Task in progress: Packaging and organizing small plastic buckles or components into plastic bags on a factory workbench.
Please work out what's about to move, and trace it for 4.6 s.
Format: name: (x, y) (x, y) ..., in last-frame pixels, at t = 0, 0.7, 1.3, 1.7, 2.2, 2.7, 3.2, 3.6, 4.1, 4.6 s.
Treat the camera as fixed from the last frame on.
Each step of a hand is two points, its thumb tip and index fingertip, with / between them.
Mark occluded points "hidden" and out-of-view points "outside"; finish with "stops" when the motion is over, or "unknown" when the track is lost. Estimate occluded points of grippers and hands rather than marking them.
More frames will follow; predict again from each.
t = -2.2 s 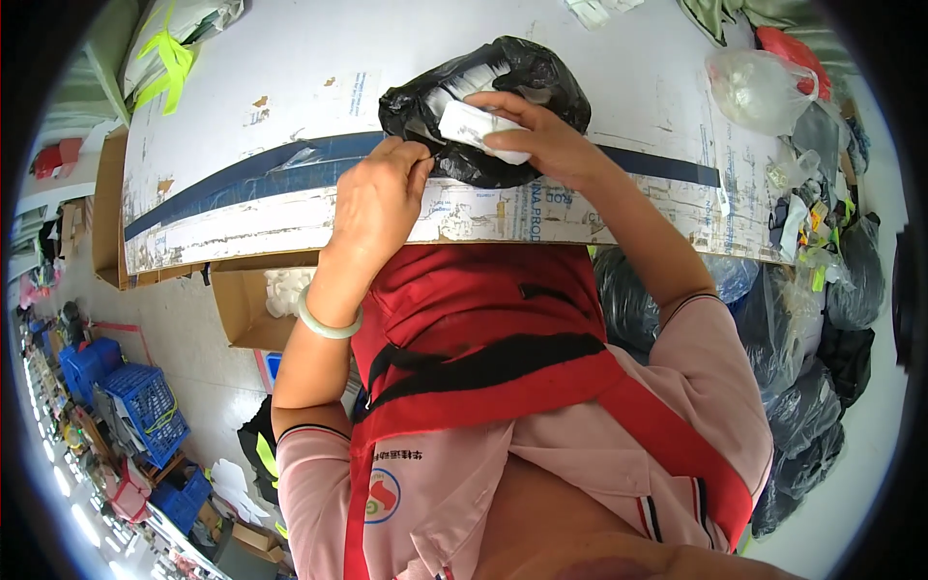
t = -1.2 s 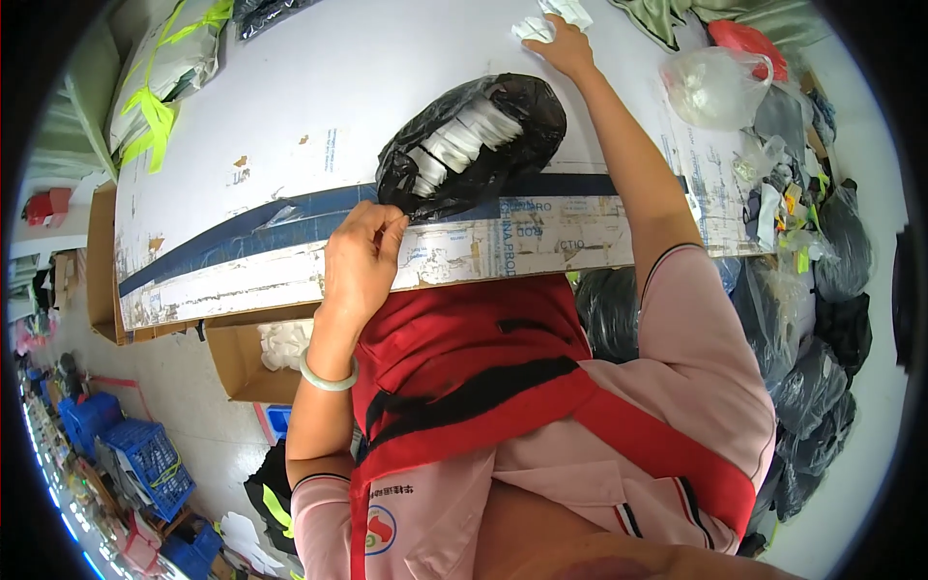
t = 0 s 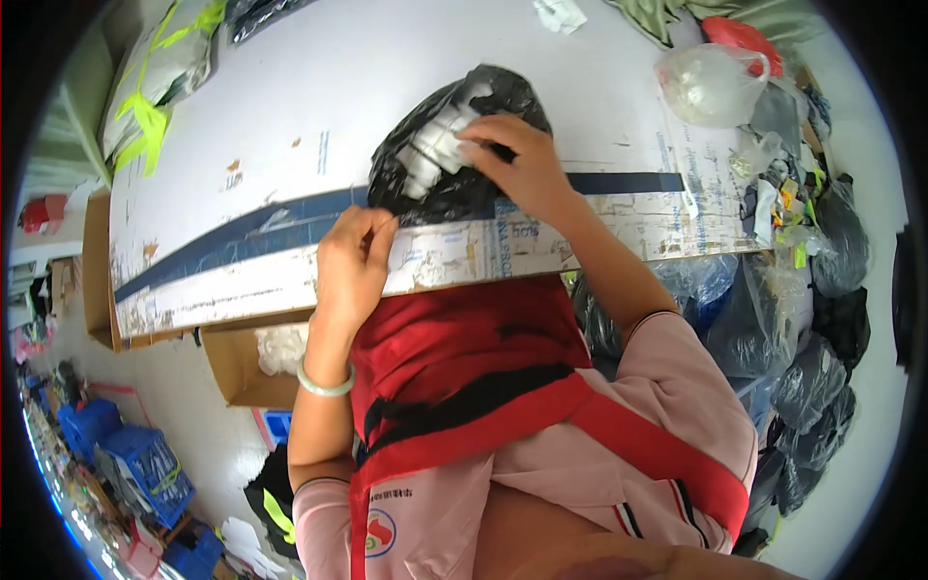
black plastic bag: (457, 145) (459, 146) (462, 137) (458, 140) (453, 142) (450, 159) (450, 153) (450, 136) (457, 129) (461, 123)
bundle of white labels: (555, 17) (552, 13) (439, 164) (417, 171) (422, 162) hidden hidden hidden hidden hidden
bundle of white labels: (571, 17) (571, 17) (571, 17) (565, 16) (559, 15) (556, 14) (514, 67) (436, 182) (478, 96) hidden
left hand: (390, 225)/(387, 225) (396, 219)/(392, 219) (393, 223)/(390, 221) (391, 228)/(388, 226) (380, 218)/(379, 219) (383, 228)/(382, 229) (388, 213)/(384, 212) (393, 212)/(389, 211) (389, 209)/(385, 210) (404, 191)/(430, 169)
right hand: (469, 146)/(476, 107) (557, 10)/outside (438, 189)/(438, 144) (411, 191)/(412, 150) (426, 185)/(426, 146) (556, 27)/(578, 10) (545, 15)/outside (447, 215)/(423, 154) (472, 110)/(489, 68) (514, 111)/(506, 91)

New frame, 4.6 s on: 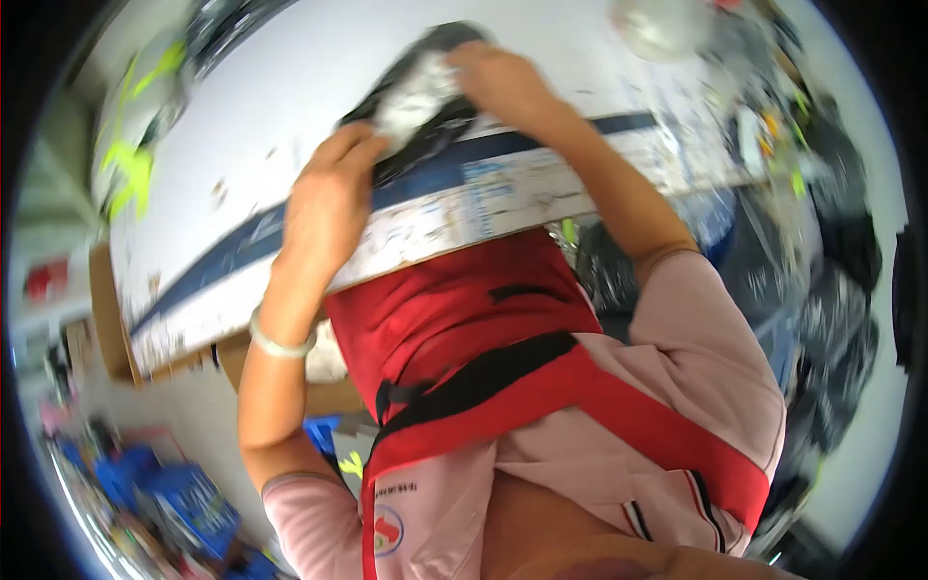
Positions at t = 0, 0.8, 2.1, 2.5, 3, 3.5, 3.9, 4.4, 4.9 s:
black plastic bag: (416, 101) (550, 72) stops
translucent plastic bag with handles: (661, 25) (661, 25) (680, 36) (692, 41) (670, 47) (643, 46) (644, 48) (655, 54) (671, 46)
single white printed label: (668, 141) (660, 131) (675, 118) (685, 122) (681, 121) (660, 49) (676, 48) (701, 38) (725, 13)
left hand: (364, 168)/(382, 142) (486, 249)/(494, 240) (699, 14)/outside (696, 19)/(686, 22) (624, 11)/(619, 17) (612, 50)/(614, 44) (599, 40)/(596, 25) (672, 6)/outside outside
right hand: (461, 78)/(450, 62) (656, 131)/(662, 132) (669, 129)/(670, 132) (677, 134)/(678, 136) (677, 132)/(671, 129) (652, 54)/(648, 54) (668, 58)/(663, 60) (694, 50)/(686, 47) (716, 22)/(712, 11)

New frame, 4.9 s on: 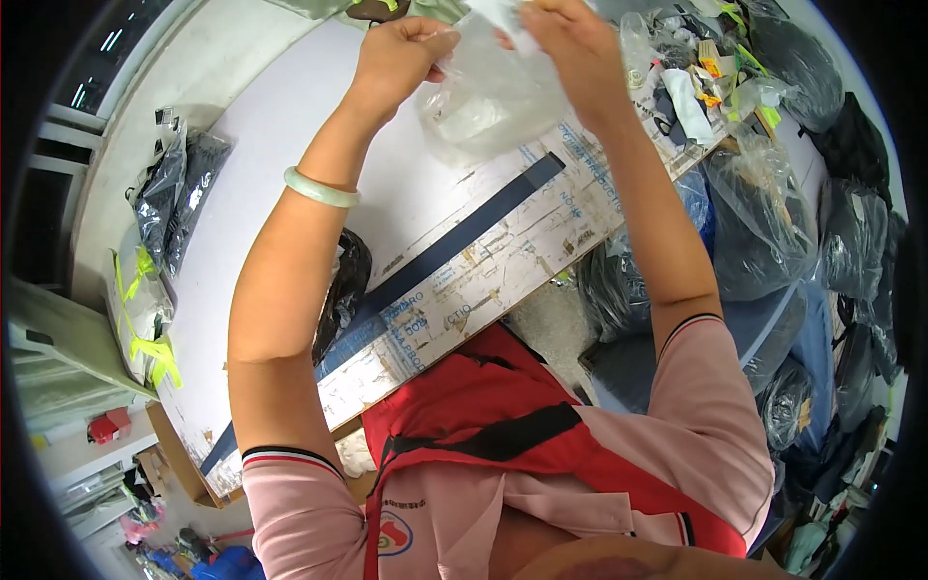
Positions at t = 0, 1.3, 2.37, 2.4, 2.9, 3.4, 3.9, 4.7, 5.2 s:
translucent plastic bag with handles: (493, 99) (480, 103) (478, 106) (473, 107) (478, 110) (488, 115) (466, 111) (502, 129) (503, 134)
left hand: (457, 37)/(452, 43) outside/(428, 4) (462, 47)/(452, 26) (456, 49)/(439, 27) (426, 115)/(417, 105) (441, 95)/(439, 101) (431, 73)/(433, 73) (488, 78)/(487, 91) (489, 82)/(486, 104)
right hand: (520, 26)/(514, 11) (489, 45)/(477, 32) (484, 72)/(477, 54) (479, 78)/(476, 64) (475, 129)/(459, 112) (463, 109)/(457, 102) (475, 101)/(470, 76) (491, 67)/(476, 62) (485, 82)/(485, 85)

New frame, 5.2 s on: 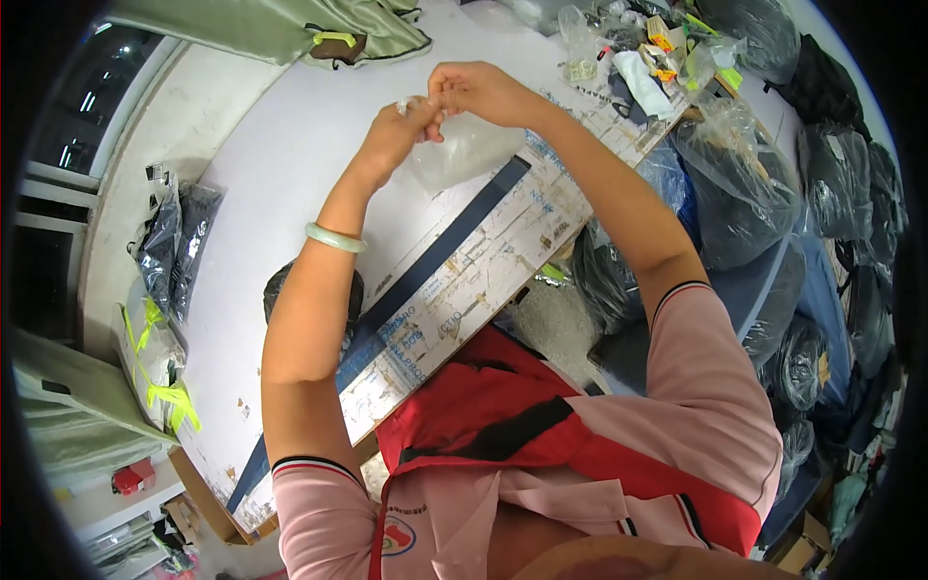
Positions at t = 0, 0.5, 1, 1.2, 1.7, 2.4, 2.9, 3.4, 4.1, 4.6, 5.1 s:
black plastic bag: (315, 307) (315, 307) (315, 307) (315, 307) (315, 307) (315, 307) (315, 307) (315, 307) (256, 381) (278, 382) (253, 422)
translucent plastic bag with handles: (463, 145) (471, 148) (463, 142) (452, 137) (458, 150) (452, 116) (485, 34) (463, 32) (445, 24) stops
left hand: (440, 100)/(443, 121) (438, 125)/(448, 120) (416, 121)/(418, 114) (404, 152)/(402, 151) (446, 110)/(447, 114) (420, 214)/(406, 194) (430, 229)/(426, 208) (430, 231)/(425, 209) (427, 306)/(429, 292) (310, 375)/(296, 362) (304, 393)/(300, 386)
right hand: (437, 100)/(437, 103) (444, 96)/(430, 93) (460, 94)/(455, 93) (493, 98)/(492, 97) (444, 94)/(439, 89) (452, 81)/(465, 88) (475, 6)/(485, 14) (443, 2)/(443, 6) (317, 276)/(300, 279) (324, 232)/(316, 232) (289, 238)/(292, 236)

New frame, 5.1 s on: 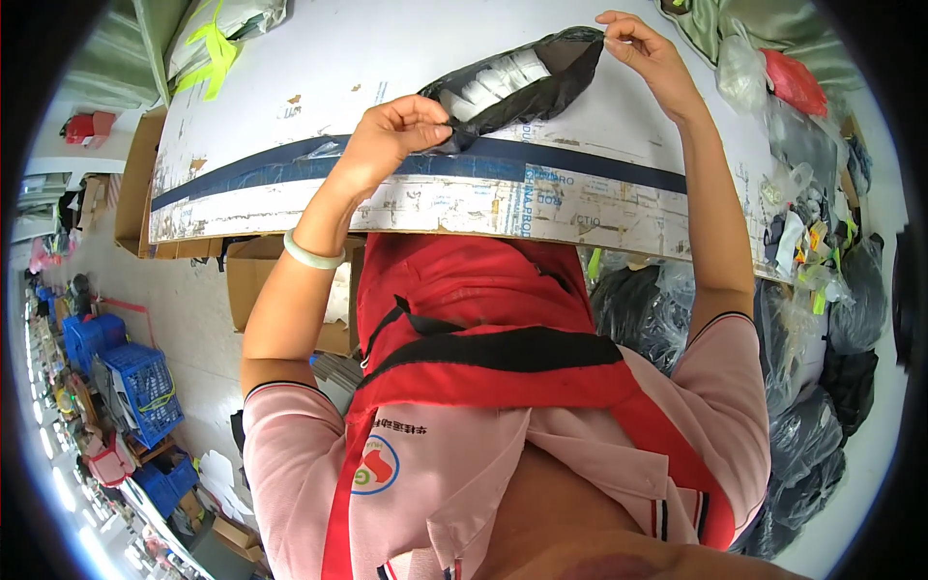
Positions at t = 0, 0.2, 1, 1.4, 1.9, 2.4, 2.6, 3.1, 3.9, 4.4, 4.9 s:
black plastic bag: (510, 86) (507, 93) (487, 98) (501, 116) (498, 111) (503, 113) (504, 110) (498, 97) (493, 120) (664, 70) (776, 33)
left hand: (445, 136)/(447, 127) (442, 128)/(451, 119) (400, 92)/(402, 94) (519, 80)/(518, 69) (498, 52)/(509, 69) (484, 79)/(505, 73) (498, 60)/(504, 51) (445, 86)/(438, 85) (542, 42)/(540, 49) (535, 38)/(533, 32) (553, 45)/(554, 28)
right hand: (610, 42)/(607, 44) (593, 43)/(593, 47) (608, 53)/(602, 43) (500, 65)/(488, 55) (508, 67)/(517, 73) (512, 70)/(488, 63) (517, 64)/(496, 57) (549, 60)/(544, 57) (507, 72)/(510, 74) (679, 62)/(680, 63) (793, 27)/(792, 33)

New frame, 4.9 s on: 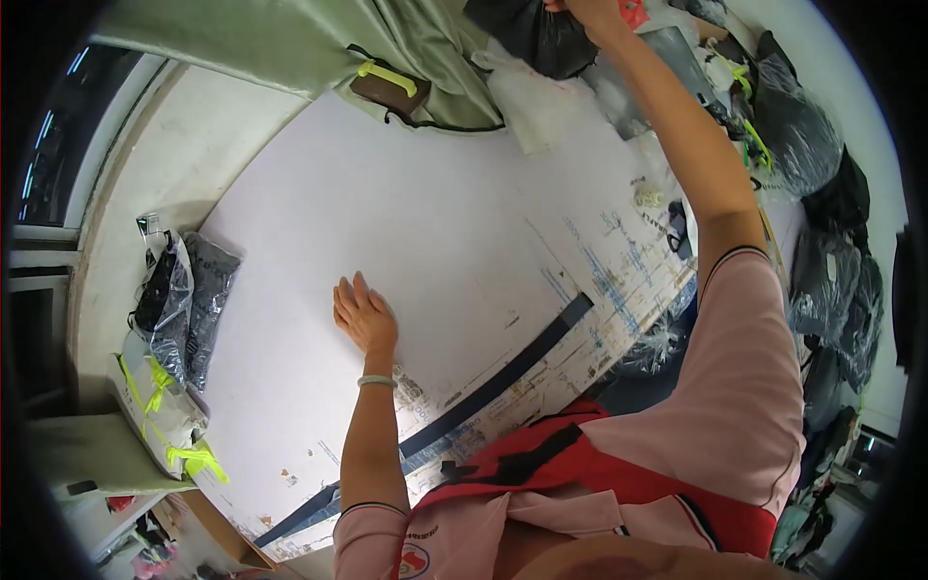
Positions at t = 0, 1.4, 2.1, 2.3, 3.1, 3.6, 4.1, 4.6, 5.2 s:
black plastic bag: (534, 29) (504, 39) stops
translucent plastic bag with handles: (536, 106) (540, 109) (548, 144) (551, 126) (551, 116) stops
small clear plastic bag: (651, 181) (651, 181) (651, 181) (651, 181) (656, 180) (528, 283) (476, 395) (444, 420) (415, 423)
left hand: (371, 292)/(357, 274) (372, 296)/(357, 277) (368, 295)/(352, 276) (369, 295)/(353, 276) (366, 290)/(351, 272) (550, 315)/(527, 272) (497, 389)/(497, 389) (448, 437)/(455, 438) (401, 438)/(398, 430)
right hand: outside (547, 131)/(534, 115) (571, 157)/(558, 146) (569, 121)/(558, 113) (660, 183)/(688, 170) (526, 297)/(522, 287) (483, 403)/(444, 394) (450, 426)/(457, 414) (420, 443)/(434, 447)

